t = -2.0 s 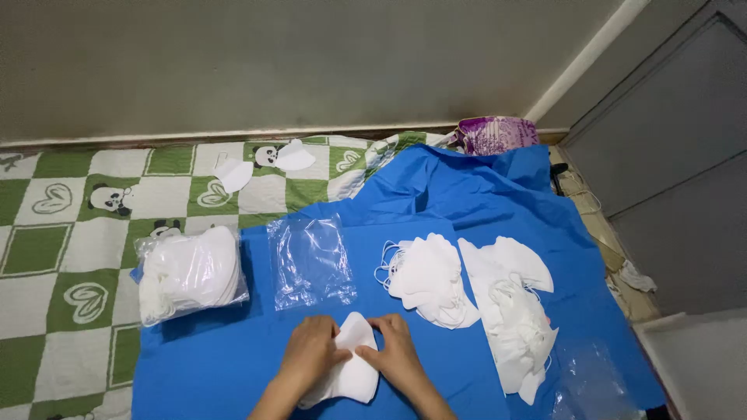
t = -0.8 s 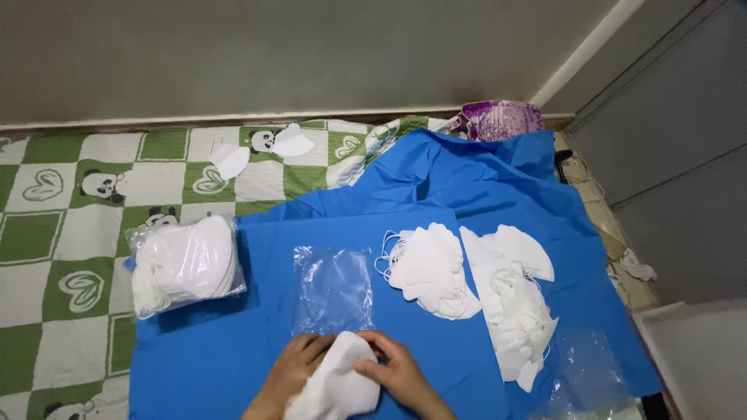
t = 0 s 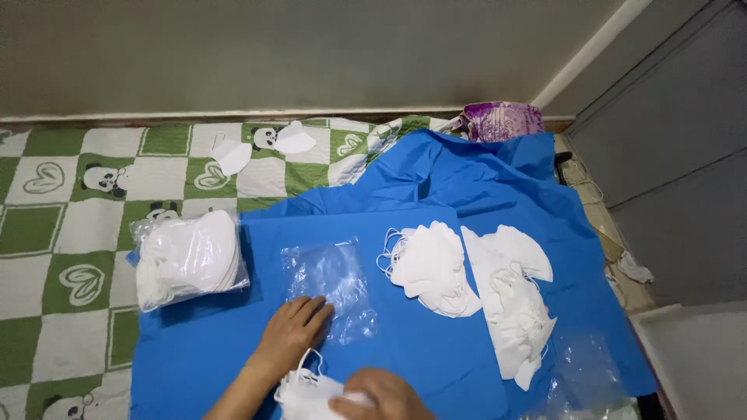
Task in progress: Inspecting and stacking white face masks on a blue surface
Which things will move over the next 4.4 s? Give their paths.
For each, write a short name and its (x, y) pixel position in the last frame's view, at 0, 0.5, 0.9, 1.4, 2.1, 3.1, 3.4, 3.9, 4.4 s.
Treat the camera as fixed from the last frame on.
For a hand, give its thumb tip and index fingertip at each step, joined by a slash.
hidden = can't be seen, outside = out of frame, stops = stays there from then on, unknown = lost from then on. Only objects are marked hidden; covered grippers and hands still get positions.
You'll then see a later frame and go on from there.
stack of white face masks: (313, 397) (300, 419) (329, 369) (330, 365) (333, 360) (340, 336) (339, 329) (342, 313) (337, 294)
clear plastic bag: (329, 288) (327, 292) (324, 286) (319, 284) (329, 285) (336, 280) (336, 281) (334, 278) (320, 274)
left hand: (325, 325)/(330, 306) (327, 322)/(329, 313) (317, 327)/(324, 311) (320, 320)/(323, 310) (315, 324)/(320, 314) (312, 318)/(314, 304) (314, 318)/(316, 305) (317, 320)/(321, 300) (316, 334)/(325, 296)
right hand: (335, 396)/(345, 401) outside/(317, 406) (346, 346)/(346, 316) (348, 343)/(348, 315) (343, 396)/(339, 354) (335, 365)/(340, 321) (338, 367)/(334, 315) (347, 351)/(326, 303) (336, 318)/(344, 293)

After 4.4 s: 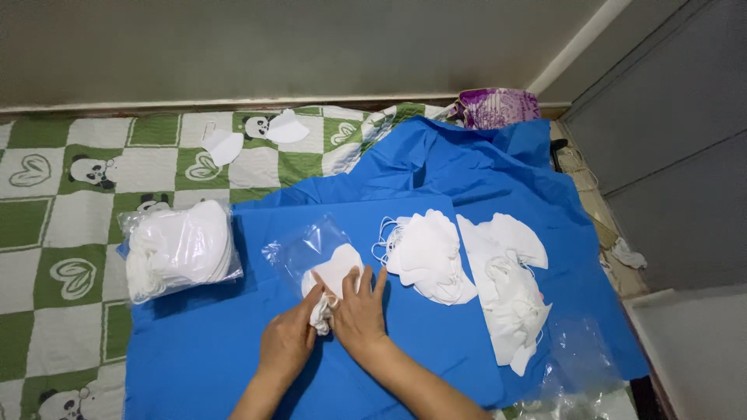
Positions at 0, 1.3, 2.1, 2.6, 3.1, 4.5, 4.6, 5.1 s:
stack of white face masks: (333, 283) (332, 287) (332, 261) (331, 268) (339, 270) (342, 277) stops
clear plastic bag: (315, 264) (313, 268) (326, 275) (325, 279) (335, 281) stops
left hand: (312, 323)/(320, 285) (341, 319)/(337, 287) (343, 292)/(335, 275) (312, 313)/(306, 303) (314, 303)/(309, 293) (314, 316)/(303, 295) (307, 328)/(308, 311) (315, 351)/(319, 327)
right hand: (331, 307)/(339, 283) (329, 361)/(322, 343) (331, 361)/(318, 342) (332, 361)/(318, 344) (333, 365)/(319, 351) (372, 314)/(365, 291) (390, 328)/(376, 308) (380, 327)/(374, 320)

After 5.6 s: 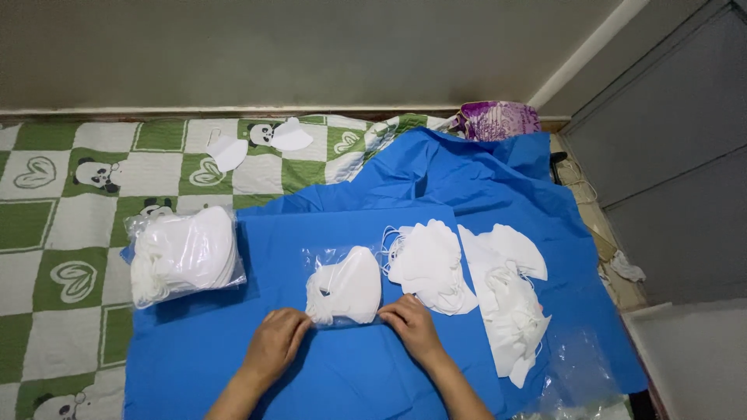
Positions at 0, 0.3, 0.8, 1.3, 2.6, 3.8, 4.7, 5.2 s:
stack of white face masks: (345, 288) (342, 288) (341, 289) (343, 290) (344, 320) (175, 247) stops
clear plastic bag: (342, 287) (338, 287) (338, 287) (341, 289) (343, 319) (171, 248) stops
white face mask: hidden hidden hidden hidden hidden hidden (439, 267) (448, 288)
left hand: (309, 324)/(308, 324) (307, 312)/(301, 319) (308, 310)/(298, 315) (306, 312)/(301, 321) (310, 328)/(303, 304) (139, 257)/(136, 287) (327, 346)/(330, 330) (385, 366)/(374, 319)
right hand: (381, 314)/(378, 314) (375, 305)/(380, 309) (374, 306)/(378, 313) (380, 310)/(375, 288) (376, 337)/(374, 310) (410, 306)/(402, 293) (411, 280)/(420, 259) (451, 302)/(471, 271)

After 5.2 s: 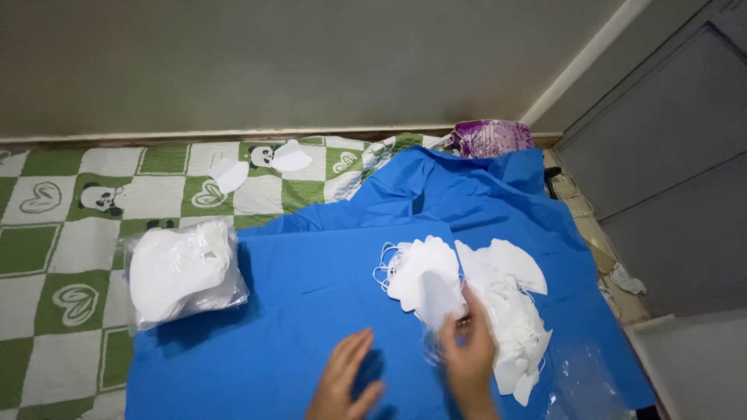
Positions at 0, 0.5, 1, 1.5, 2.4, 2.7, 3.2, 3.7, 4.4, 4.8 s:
white face mask: (440, 303) (361, 370) (341, 344) (338, 334) (338, 334) (338, 334) hidden hidden hidden hidden
white face mask: hidden hidden hidden hidden (388, 337) (367, 367) (341, 344) stops
left hand: (383, 384)/(372, 337) (350, 357)/(359, 351) (310, 343)/(311, 324) (301, 337)/(293, 320) (408, 406)/(385, 337) (356, 363)/(366, 359) (299, 342)/(302, 329) (302, 343)/(292, 332) (293, 342)/(289, 329) (294, 342)/(290, 330)
right hand: (447, 319)/(466, 288) (379, 345)/(387, 305) (365, 333)/(370, 303) (388, 321)/(391, 301) (411, 350)/(406, 327) (385, 346)/(398, 299) (370, 342)/(365, 322) (370, 340)/(368, 321) (429, 281)/(407, 258) (420, 286)/(408, 266)

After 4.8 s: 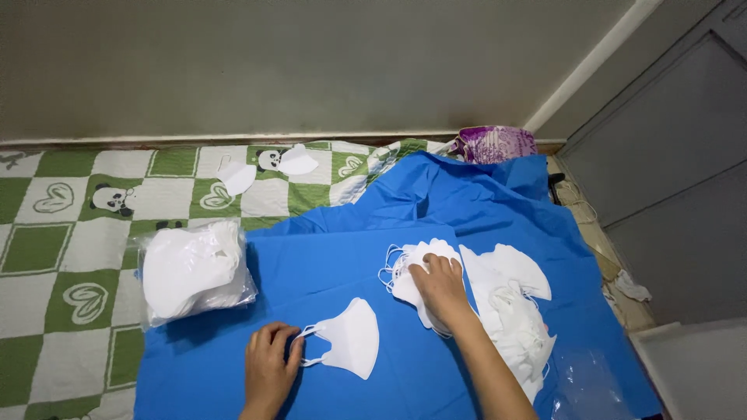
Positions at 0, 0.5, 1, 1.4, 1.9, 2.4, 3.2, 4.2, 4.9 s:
white face mask: hidden (419, 295) (398, 330) (352, 340) (351, 337) (351, 337) (351, 337) hidden hidden
white face mask: hidden hidden hidden hidden hidden hidden (442, 301) (358, 339) (365, 324)
left hand: (301, 340)/(298, 328) (302, 340)/(298, 328) (378, 356)/(370, 316) (306, 337)/(309, 327) stops
right hand: (425, 286)/(414, 266) (428, 282)/(424, 278) (427, 312)/(424, 305) (376, 342)/(378, 317) (389, 329)/(386, 310) (434, 284)/(410, 262) (441, 287)/(439, 282) (372, 340)/(369, 320) (452, 299)/(472, 281)

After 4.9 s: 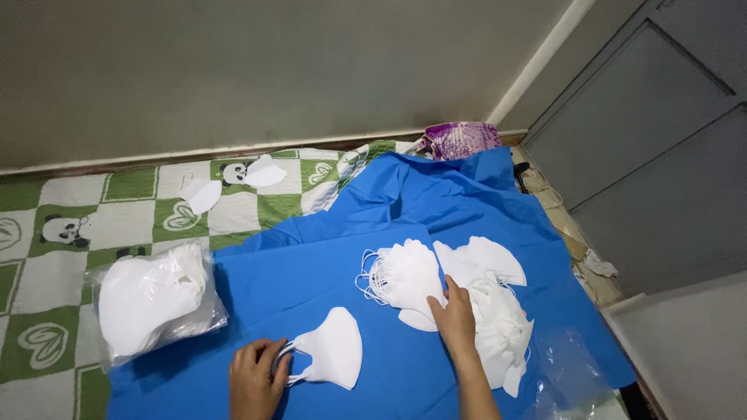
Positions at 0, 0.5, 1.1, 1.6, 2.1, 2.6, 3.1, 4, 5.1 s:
white face mask: hidden (421, 289) (414, 326) (327, 360) (325, 350) (332, 361) (332, 361) (332, 361) hidden
white face mask: hidden hidden hidden hidden hidden hidden (417, 282) (350, 340) (334, 347)
left hand: (288, 357)/(285, 339) (285, 356)/(285, 340) (295, 351)/(284, 323) (302, 353)/(304, 344) (290, 361)/(290, 337) (290, 356)/(285, 337) (289, 355)/(285, 339) (312, 351)/(311, 338) (286, 356)/(277, 339)
right hand: (431, 297)/(449, 277) (430, 297)/(448, 278) (440, 312)/(427, 306) (370, 340)/(364, 336) (353, 339)/(349, 324) (432, 291)/(447, 272) (429, 289)/(446, 268) (381, 335)/(373, 332) (429, 291)/(439, 272)

